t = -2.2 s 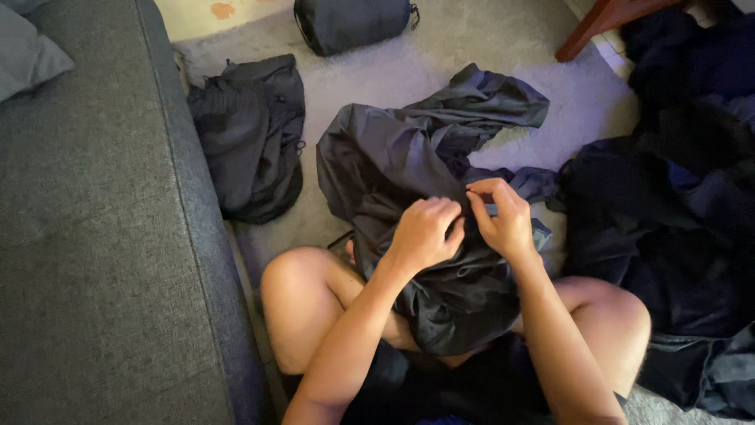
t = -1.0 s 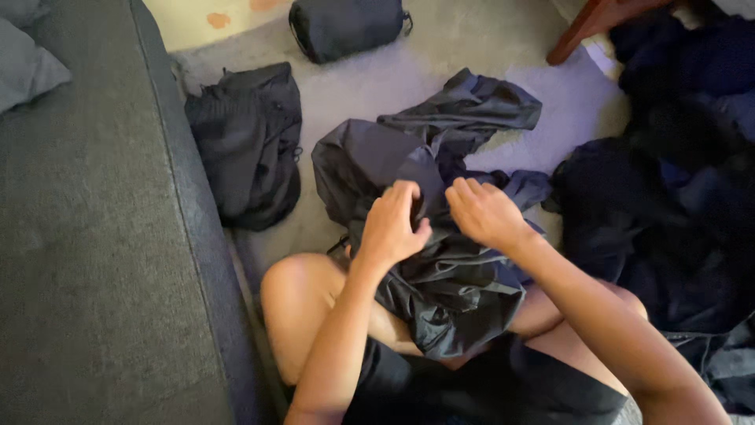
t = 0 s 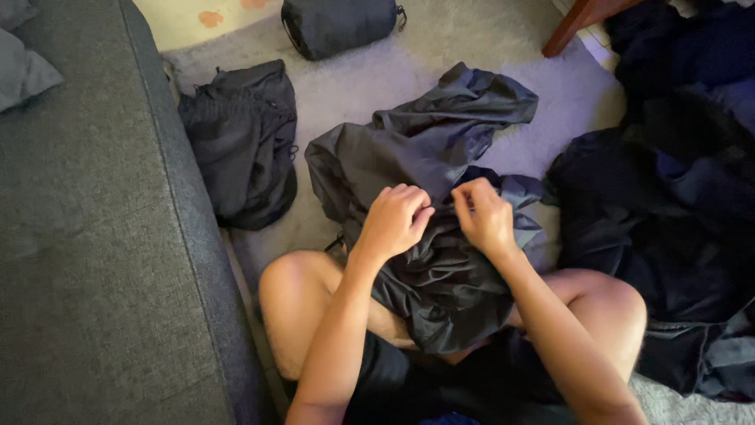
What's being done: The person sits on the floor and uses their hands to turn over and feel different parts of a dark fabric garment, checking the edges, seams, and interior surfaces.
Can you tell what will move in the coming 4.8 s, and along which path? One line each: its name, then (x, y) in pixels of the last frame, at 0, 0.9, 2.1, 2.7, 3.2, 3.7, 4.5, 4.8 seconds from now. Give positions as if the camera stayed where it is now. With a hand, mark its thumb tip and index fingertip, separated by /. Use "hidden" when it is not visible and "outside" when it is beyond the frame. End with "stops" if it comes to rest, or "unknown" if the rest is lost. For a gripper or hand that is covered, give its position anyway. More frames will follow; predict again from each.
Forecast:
dark gray nylon jacket: (431, 198) (419, 204) (414, 196) (417, 200) (419, 209) (415, 205) (419, 204) (413, 206)
left hand: (429, 212)/(425, 210) (393, 202)/(386, 203) (423, 196)/(417, 206) (442, 204)/(430, 216) (428, 185)/(430, 212) (451, 212)/(446, 207) (448, 211)/(440, 210) (450, 202)/(447, 200)
right hand: (457, 191)/(459, 194) (436, 185)/(438, 188) (415, 227)/(426, 225) (457, 212)/(451, 198) (441, 227)/(450, 215) (454, 220)/(459, 220) (471, 210)/(473, 211) (470, 223)/(473, 228)

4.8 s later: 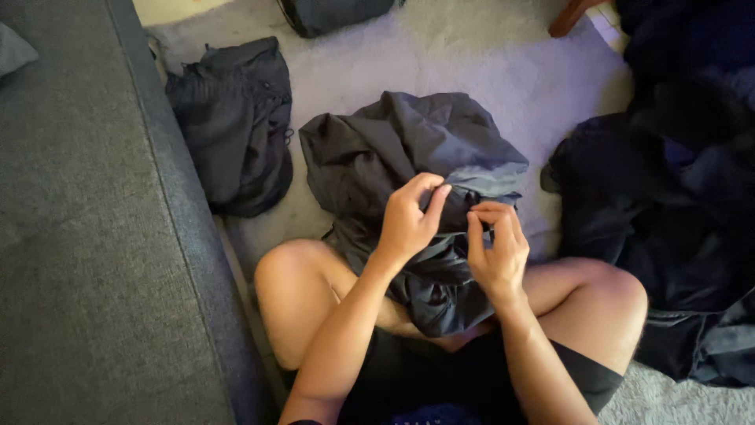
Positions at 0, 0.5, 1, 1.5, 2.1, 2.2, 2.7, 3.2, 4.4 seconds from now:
left hand: (452, 192)/(449, 189) (439, 177)/(437, 179) (390, 145)/(395, 144) (403, 168)/(412, 153) (393, 163)/(404, 138) (395, 164)/(405, 135) (409, 172)/(410, 140) (419, 179)/(402, 134) (396, 208)/(387, 192)
right hand: (473, 214)/(476, 219) (469, 204)/(478, 193) (417, 194)/(419, 182) (416, 168)/(424, 160) (428, 171)/(428, 166) (432, 166)/(431, 163) (432, 161)/(437, 156) (457, 152)/(452, 140) (402, 285)/(408, 243)

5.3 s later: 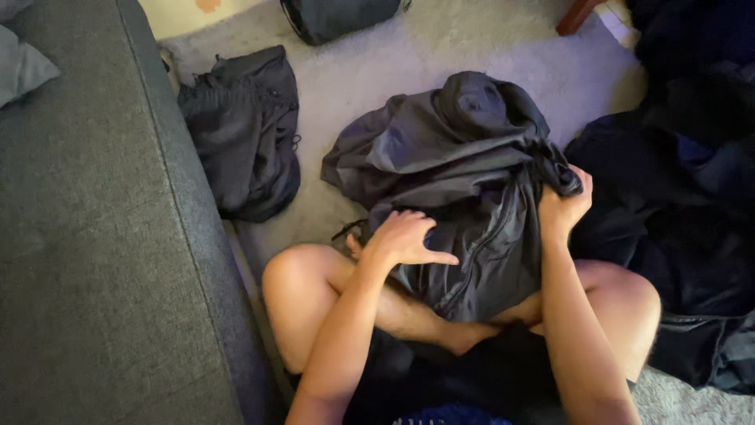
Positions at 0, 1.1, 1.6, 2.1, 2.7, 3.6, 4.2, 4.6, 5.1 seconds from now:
dark gray nylon jacket: (454, 189) (449, 177) (447, 166) (456, 167) (462, 158) (448, 165) (452, 182) (457, 179) (453, 171)
left hand: (458, 260)/(433, 229) (417, 208)/(410, 174) (380, 171)/(377, 167) (430, 186)/(425, 171) (394, 180)/(392, 169) (276, 82)/(272, 79) (445, 181)/(445, 153) (395, 99)/(396, 88) (278, 74)/(284, 54)
right hand: (551, 182)/(559, 169) (490, 121)/(508, 93) (464, 165)/(460, 122) (486, 141)/(487, 102) (529, 74)/(545, 53) (522, 133)/(525, 104) (455, 170)/(452, 145) (502, 143)/(509, 81) (580, 97)/(586, 75)

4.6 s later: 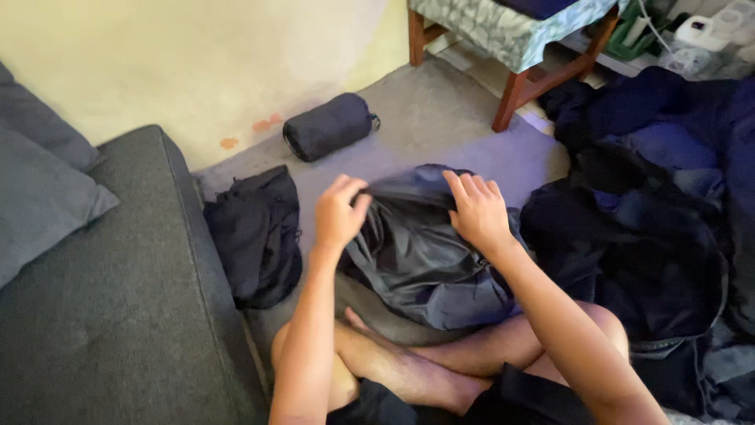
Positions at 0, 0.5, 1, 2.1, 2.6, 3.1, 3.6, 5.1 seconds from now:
left hand: (368, 196)/(368, 189) (284, 189)/(288, 176) (241, 216)/(240, 211) (454, 301)/(452, 291) (525, 356)/(512, 343) (462, 262)/(472, 256) (375, 214)/(372, 192) (494, 270)/(486, 265)
right hand: (456, 217)/(447, 175) (500, 178)/(499, 164) (547, 181)/(551, 171) (499, 224)/(494, 223) (513, 271)/(518, 260) (476, 299)/(475, 301) (513, 206)/(508, 201) (482, 332)/(471, 322)

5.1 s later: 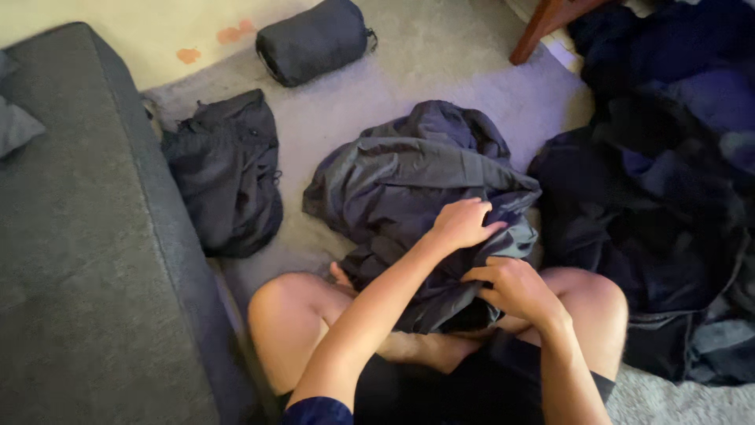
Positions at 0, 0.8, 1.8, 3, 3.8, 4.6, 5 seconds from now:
dark gray nylon jacket: (425, 207) (413, 205) (412, 206) (428, 212) (419, 210) (410, 221) (404, 219)
left hand: (499, 228)/(490, 221) (378, 174)/(372, 186) (444, 261)/(458, 255) (420, 198)/(426, 188) (423, 205)/(415, 194) (419, 186)/(403, 180) (323, 176)/(321, 167)
right hand: (480, 294)/(469, 283) (502, 210)/(491, 201) (458, 273)/(463, 248) (496, 236)/(503, 229) (423, 285)/(432, 282) (417, 272)/(415, 268) (429, 273)/(430, 271)

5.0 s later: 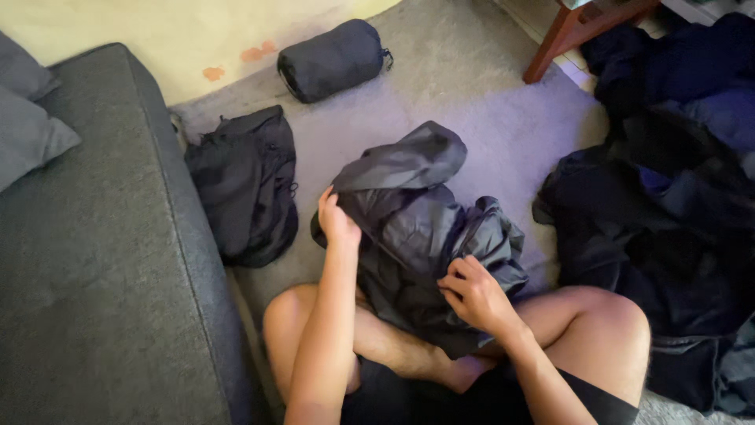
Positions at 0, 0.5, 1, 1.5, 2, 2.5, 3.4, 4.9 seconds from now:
dark gray nylon jacket: (419, 234) (425, 248) (420, 242) (422, 242) (430, 247) (433, 251) (397, 250) (392, 253)
left hand: (340, 190)/(338, 181) (359, 199)/(351, 194) (379, 204)/(356, 190) (398, 210)/(377, 211) (386, 240)/(377, 244) (351, 240)/(343, 233) (267, 236)/(261, 233) (251, 201)/(234, 189)
right hand: (443, 289)/(444, 287) (468, 330)/(473, 320) (434, 286)/(448, 269) (428, 248)/(424, 248) (418, 288)/(415, 287) (378, 286)/(374, 272) (378, 165)/(376, 164) (374, 200)/(365, 185)

